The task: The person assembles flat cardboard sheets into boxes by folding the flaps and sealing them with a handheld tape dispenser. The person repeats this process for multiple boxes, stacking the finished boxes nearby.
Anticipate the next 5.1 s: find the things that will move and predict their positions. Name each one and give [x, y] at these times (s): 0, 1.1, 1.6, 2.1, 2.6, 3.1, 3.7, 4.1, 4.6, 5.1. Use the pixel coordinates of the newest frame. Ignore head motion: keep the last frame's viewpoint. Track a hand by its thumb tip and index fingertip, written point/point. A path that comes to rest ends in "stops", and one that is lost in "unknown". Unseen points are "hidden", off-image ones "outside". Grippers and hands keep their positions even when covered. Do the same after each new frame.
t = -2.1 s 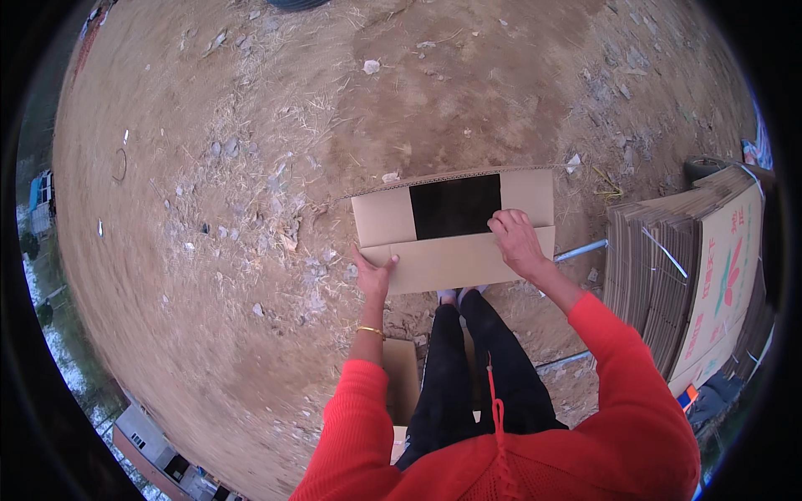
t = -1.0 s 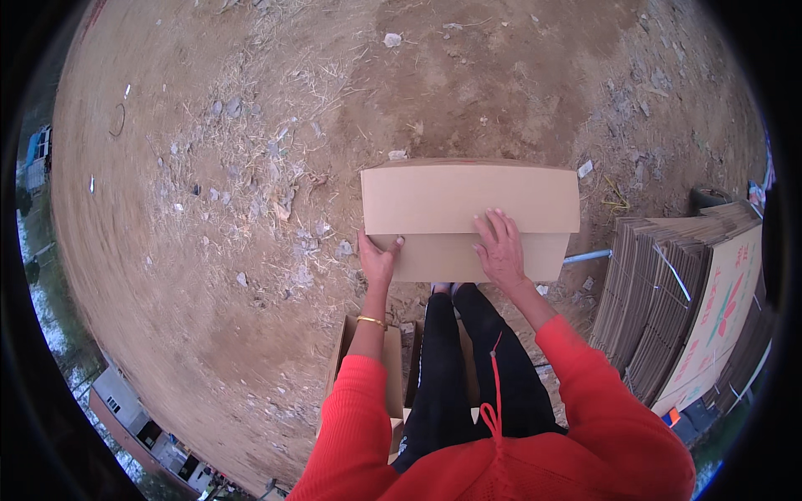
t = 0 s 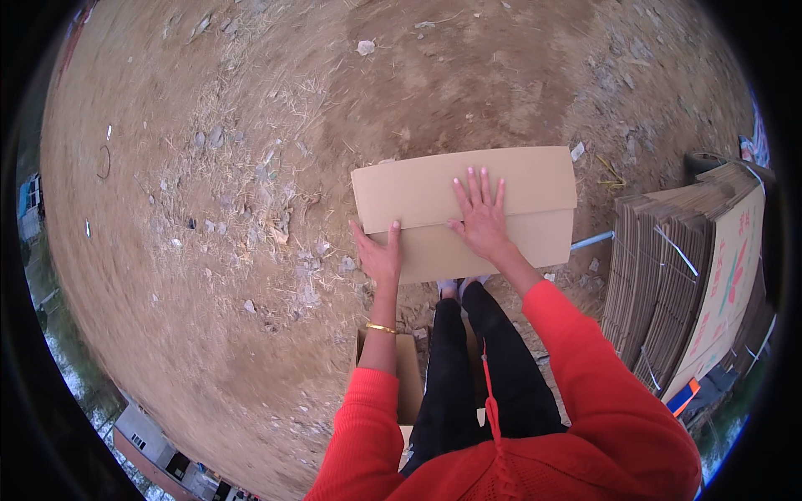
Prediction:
printed cardboard box: [466, 218] [460, 217] [454, 217] [454, 216] hidden hidden [449, 218] [459, 223] [462, 219] [465, 214]
orange and blue tape dispenser: [683, 398] [683, 398] [683, 398] [683, 398] [683, 398] [671, 397] [638, 243] [566, 213] [581, 203] [548, 201]
left hand: [397, 221]/[351, 221] [385, 222]/[347, 223] [382, 233]/[343, 234] [471, 226]/[435, 200] unknown

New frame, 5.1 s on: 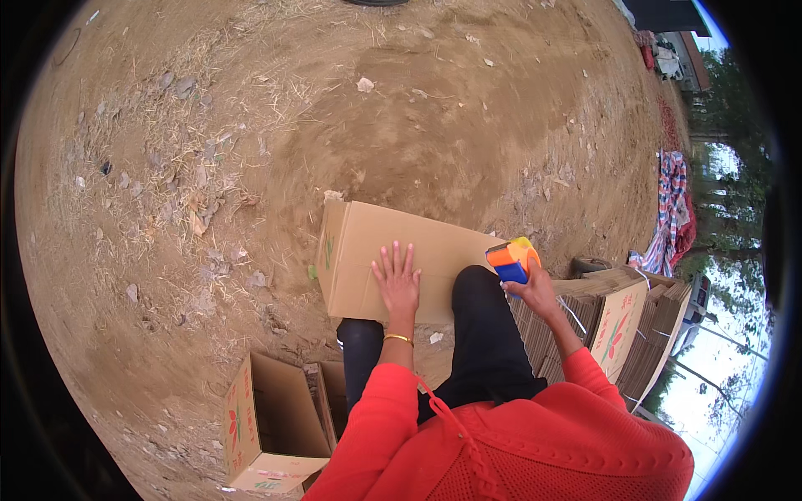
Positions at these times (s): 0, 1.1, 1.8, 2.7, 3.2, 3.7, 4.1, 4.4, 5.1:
printed cardboard box: [407, 262] [389, 251] [389, 251] [389, 251] [389, 251] [389, 253] [388, 250] [399, 253] [419, 262]
orange and blue tape dispenser: [513, 261] [439, 268] [399, 298] [413, 283] [416, 285] [417, 283] [411, 285] [438, 291] [440, 291]
left hand: [419, 271]/[410, 244] [410, 314]/[408, 303] [350, 272]/[351, 275] [315, 238]/[314, 242] [335, 242]/[329, 242] [334, 230]/[333, 232] [363, 240]/[338, 238] [361, 241]/[334, 238] [400, 254]/[382, 230]
right hand: [504, 285]/[524, 265] [453, 305]/[451, 274] [410, 320]/[418, 294] [420, 298]/[430, 284] [422, 298]/[433, 286] [424, 297]/[433, 283] [414, 296]/[429, 282] [441, 302]/[454, 290] [434, 293]/[450, 287]

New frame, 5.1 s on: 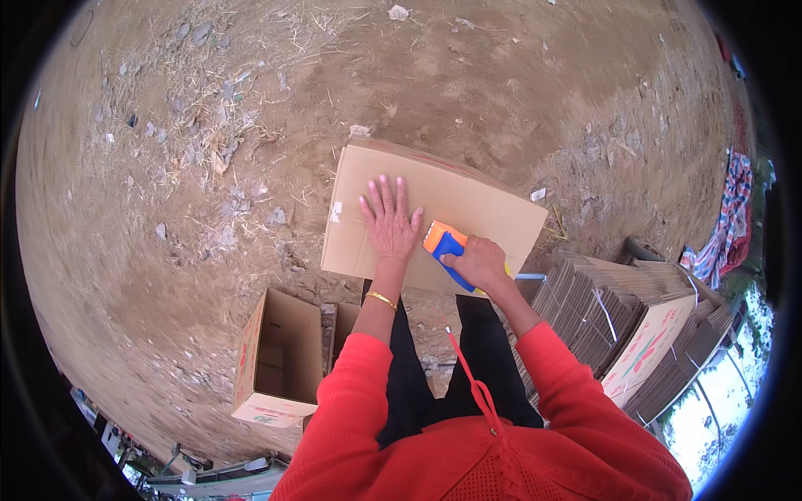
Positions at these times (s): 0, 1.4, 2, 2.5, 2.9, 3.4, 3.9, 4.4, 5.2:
printed cardboard box: [431, 219] [474, 222] [510, 218] [496, 220] [490, 219] [437, 210] [441, 155] [441, 130] [441, 130]
orange and blue tape dispenser: [456, 256] [521, 254] [494, 226] [489, 247] [493, 230] [514, 229] [566, 136] [509, 236] [536, 259]
left hand: [414, 206]/[392, 176] [473, 234]/[462, 201] [478, 231]/[465, 198] [474, 229]/[462, 198] [472, 229]/[460, 198] [337, 182]/[292, 174] [325, 217]/[308, 215] [507, 204]/[504, 199] [381, 19]/[379, 25]
right hand: [445, 259]/[468, 253] [523, 267]/[527, 249] [494, 238]/[496, 226] [477, 242]/[477, 239] [481, 221]/[491, 229] [504, 226]/[513, 239] [547, 142]/[570, 147] [503, 264]/[522, 237] [539, 276]/[540, 262]

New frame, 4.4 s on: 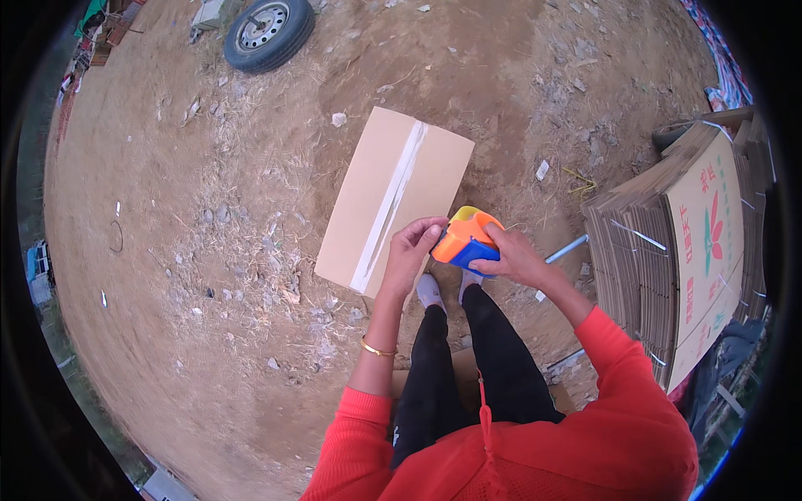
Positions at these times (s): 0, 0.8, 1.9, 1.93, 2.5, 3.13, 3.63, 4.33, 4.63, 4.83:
printed cardboard box: [392, 200] [392, 200] [417, 211] [417, 206] [398, 197] [401, 204] [383, 208] [376, 189] [397, 174] [397, 174]
orange and blue tape dispenser: [469, 242] [515, 240] [497, 227] [497, 227] [472, 225] [461, 239] [471, 195] [472, 183] [489, 223] [468, 238]
left hand: [436, 226]/[442, 221] [316, 149]/[319, 153] [362, 153]/[374, 161] [363, 153]/[372, 158] [358, 171]/[345, 175] [350, 169]/[340, 175] [323, 178]/[332, 185] [330, 170]/[333, 171] [316, 151]/[316, 149] [402, 173]/[399, 164]
right hand: [472, 265]/[486, 233] [518, 253]/[524, 239] [493, 234]/[500, 224] [492, 234]/[500, 224] [469, 231]/[475, 222] [448, 228]/[454, 234] [458, 193]/[470, 208] [461, 181]/[477, 189] [479, 226]/[497, 231] [458, 250]/[476, 245]

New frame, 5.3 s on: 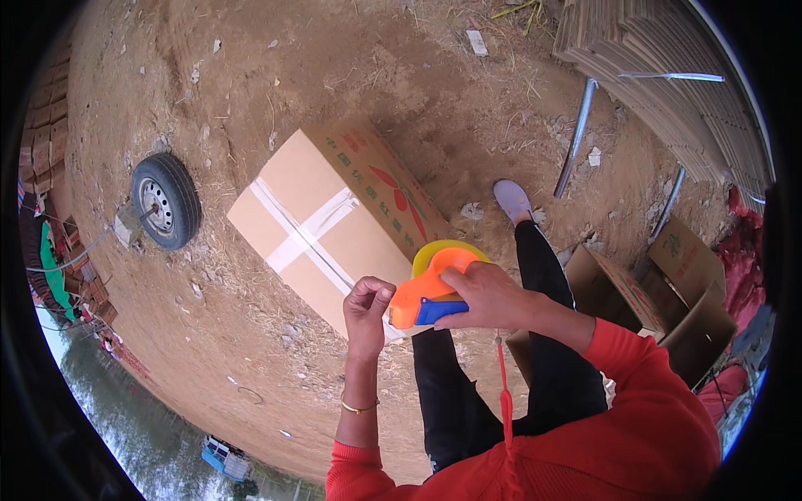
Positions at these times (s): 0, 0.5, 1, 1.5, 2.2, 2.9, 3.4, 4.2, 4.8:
printed cardboard box: [341, 225] [341, 225] [341, 225] [361, 226] [338, 240] [340, 231] [343, 227] [369, 250] [430, 420]
orange and blue tape dispenser: [437, 288] [456, 311] [451, 274] [480, 257] [462, 257] [456, 212] [443, 210] hidden hidden
left hand: [387, 287]/[389, 289] [287, 331]/[291, 336] [353, 257]/[353, 255] [340, 262]/[356, 243] [335, 289]/[336, 289] [311, 309]/[320, 307] [306, 305]/[326, 290] [227, 373]/[243, 288] outside/[494, 494]
right hand: [443, 325]/[453, 282] [458, 337]/[468, 289] [454, 292]/[459, 256] [482, 274]/[483, 236] [477, 278]/[477, 240] [449, 231]/[455, 215] [428, 220]/[453, 216] [460, 230]/[469, 220] [430, 369]/[429, 364]

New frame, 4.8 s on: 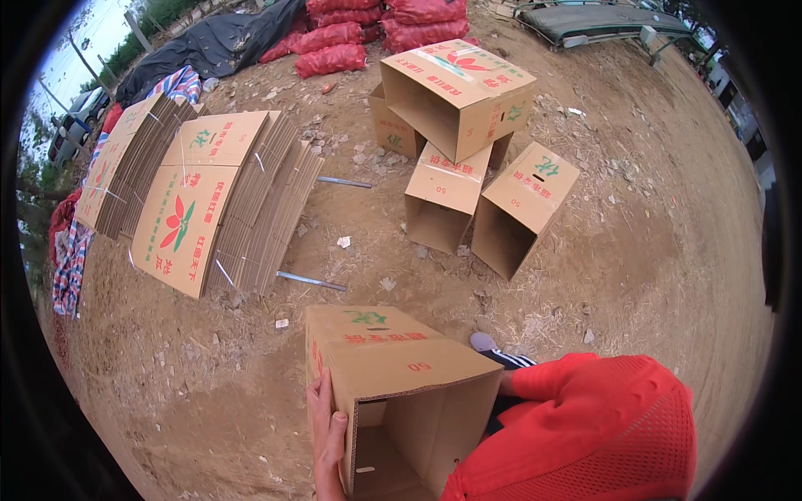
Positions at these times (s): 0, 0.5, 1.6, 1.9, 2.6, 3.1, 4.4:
printed cardboard box: [399, 395] [500, 317] [531, 164] [528, 155] [538, 152] [538, 152] hidden
orange and blue tape dispenser: hidden hidden [598, 376] [588, 361] [467, 239] [309, 109] [319, 108]
flat printed cardboard sheet: [194, 200] [194, 200] [194, 200] [194, 200] [194, 200] [194, 200] [216, 209]
left hand: [351, 415]/[327, 370] [600, 335]/[578, 274] [597, 180]/[598, 163] [574, 191]/[580, 161] [311, 334]/[294, 329] [225, 320]/[215, 329] [250, 327]/[255, 342]
right hand: [475, 371]/[480, 369] [523, 362]/[522, 366] [598, 366]/[595, 374] [592, 351]/[587, 359] [465, 237]/[464, 243] [302, 115]/[308, 111] [311, 112]/[319, 110]

